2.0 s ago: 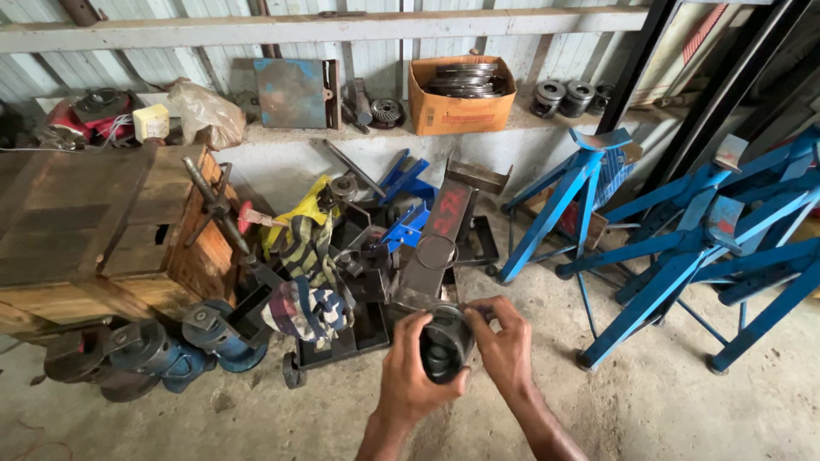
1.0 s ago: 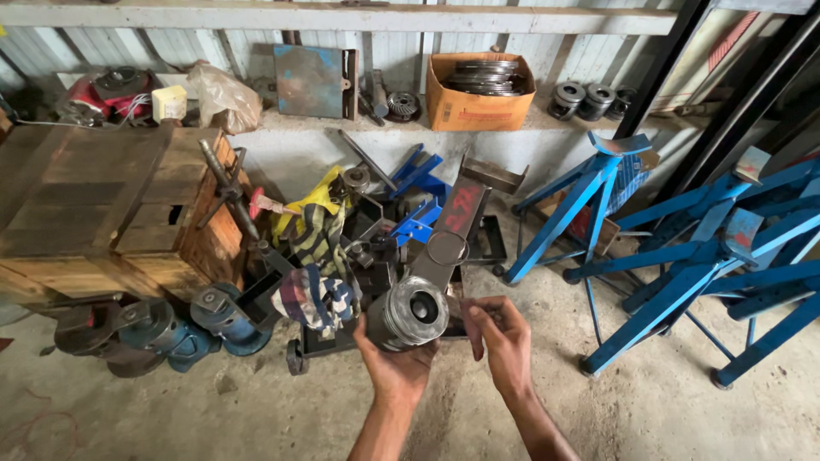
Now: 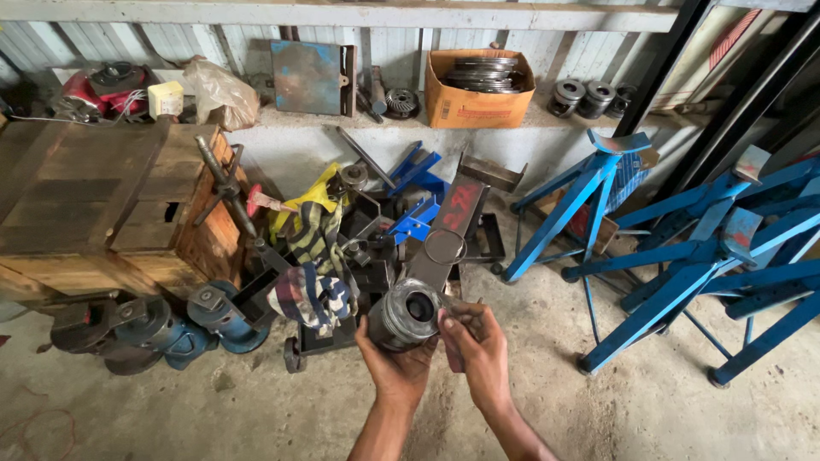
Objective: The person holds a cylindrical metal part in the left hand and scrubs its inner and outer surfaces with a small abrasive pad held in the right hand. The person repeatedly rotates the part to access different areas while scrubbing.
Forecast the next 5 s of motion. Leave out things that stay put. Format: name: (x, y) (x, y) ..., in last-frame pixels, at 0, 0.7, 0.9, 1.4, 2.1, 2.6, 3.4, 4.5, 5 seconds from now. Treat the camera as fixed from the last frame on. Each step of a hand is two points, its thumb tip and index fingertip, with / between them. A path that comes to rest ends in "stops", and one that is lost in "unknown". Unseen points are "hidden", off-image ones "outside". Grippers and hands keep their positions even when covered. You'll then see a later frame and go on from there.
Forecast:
grey metal piston: (406, 316) (389, 310) (390, 311) (401, 314) (396, 318) (394, 316) (403, 313) (390, 313) (393, 314)
small folded sandpaper piece: (452, 339) (396, 350) (395, 349) (438, 298) (429, 311) (433, 310) (441, 299) (425, 320) (435, 308)
left hand: (360, 322)/(402, 303) (348, 328)/(396, 313) (348, 327)/(388, 312) (356, 318)/(398, 298) (355, 322)/(387, 302) (353, 318)/(385, 298) (362, 317)/(404, 294) (350, 319)/(373, 298) (352, 315)/(380, 292)
right hand: (453, 322)/(456, 312) (404, 361)/(409, 344) (407, 368)/(403, 353) (457, 324)/(448, 309) (444, 327)/(431, 317) (448, 334)/(432, 322) (444, 339)/(443, 306) (439, 346)/(421, 329) (448, 330)/(434, 313)

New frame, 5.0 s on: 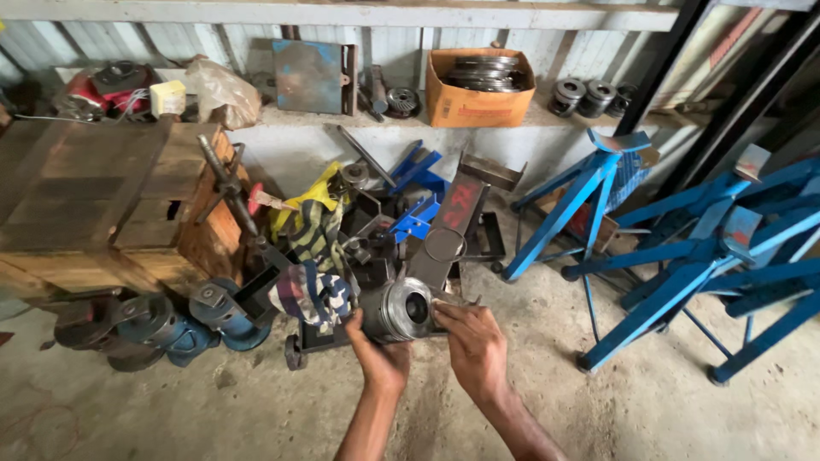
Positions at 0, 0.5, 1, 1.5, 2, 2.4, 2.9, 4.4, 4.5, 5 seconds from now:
grey metal piston: (396, 311) (386, 310) (393, 317) (422, 315) (423, 328) (423, 330) (425, 333) (419, 326) (415, 324) (410, 316)
small folded sandpaper piece: (438, 305) hidden hidden hidden (441, 306) (444, 298) (445, 310) (464, 299) (455, 308) (460, 306)
left hand: (356, 312)/(383, 289) (347, 313)/(370, 282) (355, 320)/(379, 288) (382, 300)/(414, 296) (392, 304)/(425, 319) (391, 306)/(422, 319) (395, 307)/(427, 318) (386, 308)/(416, 313) (379, 305)/(412, 310) (369, 309)/(400, 294)
right hand: (451, 327)/(437, 310) (444, 345)/(431, 327) (449, 342)/(434, 319) (446, 353)/(427, 336) (457, 325)/(439, 310) (461, 326)/(444, 308) (456, 333)/(438, 315) (459, 325)/(444, 312) (449, 339)/(432, 326) (469, 321)/(465, 303)

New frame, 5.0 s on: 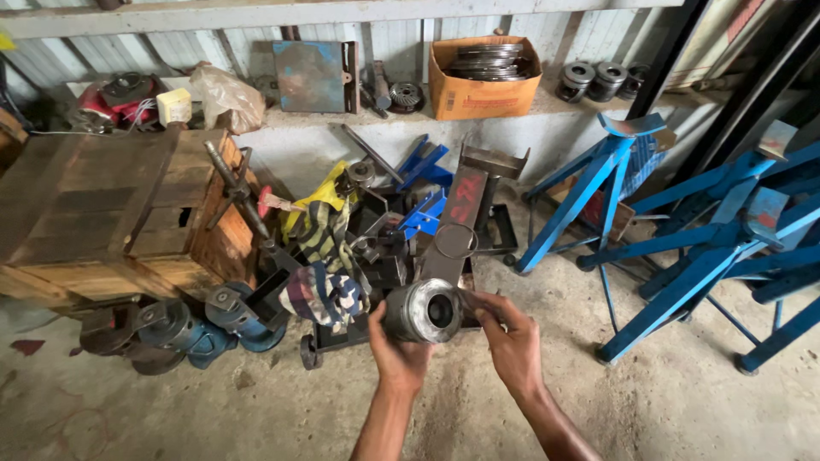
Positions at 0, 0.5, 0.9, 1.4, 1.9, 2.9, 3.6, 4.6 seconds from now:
grey metal piston: (422, 312) (430, 302) (464, 310) (469, 322) (454, 320) (430, 328) (423, 322) (430, 316)
small folded sandpaper piece: (471, 302) (468, 323) (499, 285) (485, 284) (465, 306) (442, 325) (436, 309) (445, 303)
left hand: (380, 307)/(411, 291) (390, 302)/(404, 275) (462, 340)/(431, 279) (485, 353)/(440, 288) (475, 344)/(436, 289) (455, 357)/(410, 303) (451, 348)/(407, 295) (453, 346)/(410, 287)
right hand: (481, 317)/(477, 298) (480, 314)/(480, 304) (505, 295)/(507, 288) (499, 299)/(499, 288) (473, 343)/(455, 327) (449, 358)/(421, 348) (438, 347)/(409, 328) (454, 339)/(422, 314)

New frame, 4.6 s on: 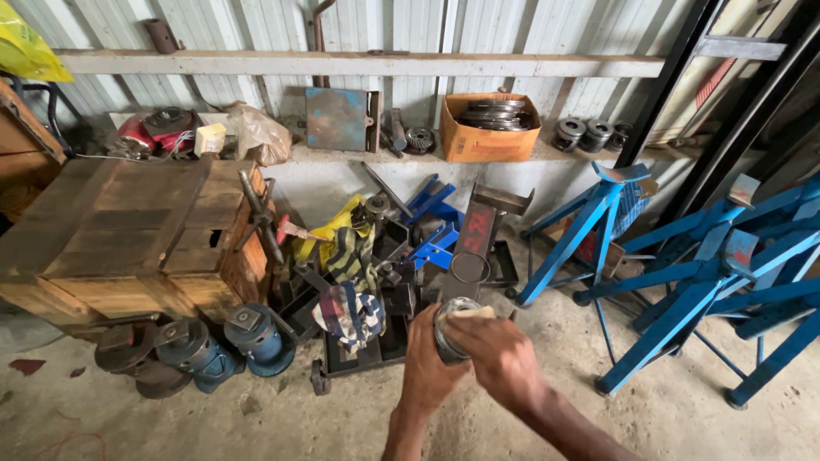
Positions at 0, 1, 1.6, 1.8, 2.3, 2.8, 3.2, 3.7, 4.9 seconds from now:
grey metal piston: (455, 329) (452, 332) (456, 334) (455, 326) (461, 335) (464, 343) (462, 344) (462, 333) (466, 344)
left hand: (475, 358)/(437, 302) (473, 360)/(435, 306) (476, 358)/(437, 304) (471, 355)/(436, 302) (486, 367)/(444, 307) (487, 370)/(453, 310) (487, 371)/(458, 315) (483, 366)/(452, 313) (495, 379)/(460, 316)
right hand: (480, 349)/(451, 325) (469, 326)/(449, 309) (485, 336)/(460, 311) (486, 356)/(456, 336) (483, 343)/(460, 319) (484, 328)/(458, 316) (477, 340)/(454, 322) (474, 345)/(458, 340) (489, 346)/(469, 336)

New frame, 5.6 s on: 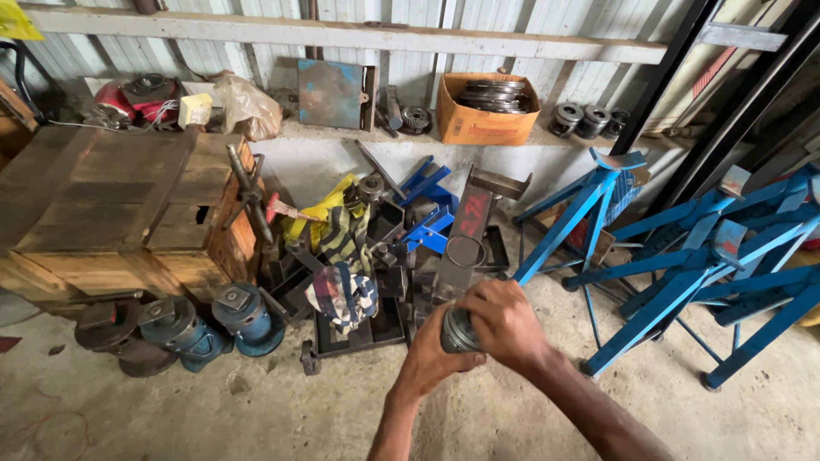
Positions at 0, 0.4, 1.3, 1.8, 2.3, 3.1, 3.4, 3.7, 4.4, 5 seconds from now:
small folded sandpaper piece: hidden hidden hidden hidden hidden (460, 303) (463, 307) (466, 310) (473, 317) (466, 299)
right hand: (477, 313)/(463, 304) (473, 316)/(462, 308) (481, 317)/(463, 305) (479, 312)/(460, 306) (475, 316)/(461, 307) (475, 326)/(461, 316) (480, 317)/(462, 307) (490, 319)/(471, 304) (495, 341)/(472, 327) (488, 325)/(466, 308)

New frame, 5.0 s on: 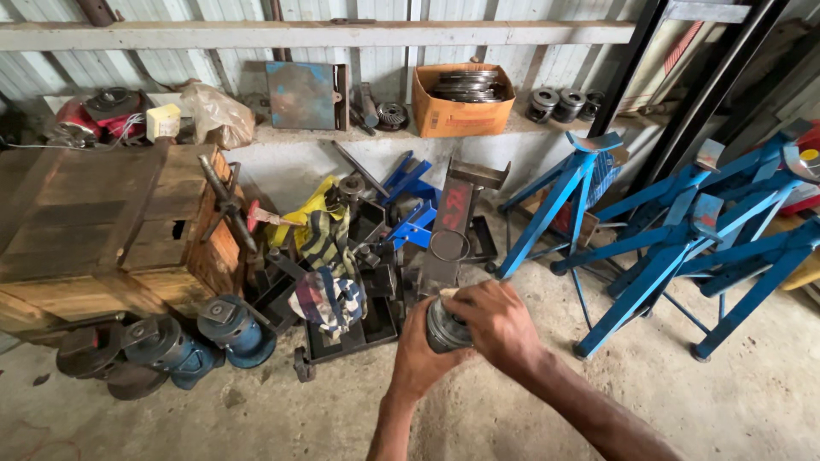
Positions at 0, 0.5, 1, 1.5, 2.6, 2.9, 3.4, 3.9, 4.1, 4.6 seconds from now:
grey metal piston: (448, 324) (446, 318) (441, 318) (443, 320) (442, 319) (444, 318) (450, 320) (430, 312) stops
small folded sandpaper piece: (448, 295) (449, 301) (442, 294) (445, 278) (443, 291) (443, 293) (441, 283) (456, 301) (459, 300) (458, 309)
left hand: (472, 353)/(441, 298) (464, 346)/(432, 290) (462, 341)/(426, 291) (463, 341)/(423, 294) (464, 343)/(425, 291) (467, 342)/(426, 290) (471, 347)/(430, 293) (456, 335)/(411, 293) stops
right hand: (472, 319)/(449, 304) (467, 327)/(447, 313) (463, 316)/(439, 301) (461, 298)/(445, 285) (464, 319)/(443, 306) (463, 317)/(441, 306) (466, 295)/(446, 284) (477, 319)/(454, 307) (477, 314)/(458, 303) (476, 323)/(458, 313)

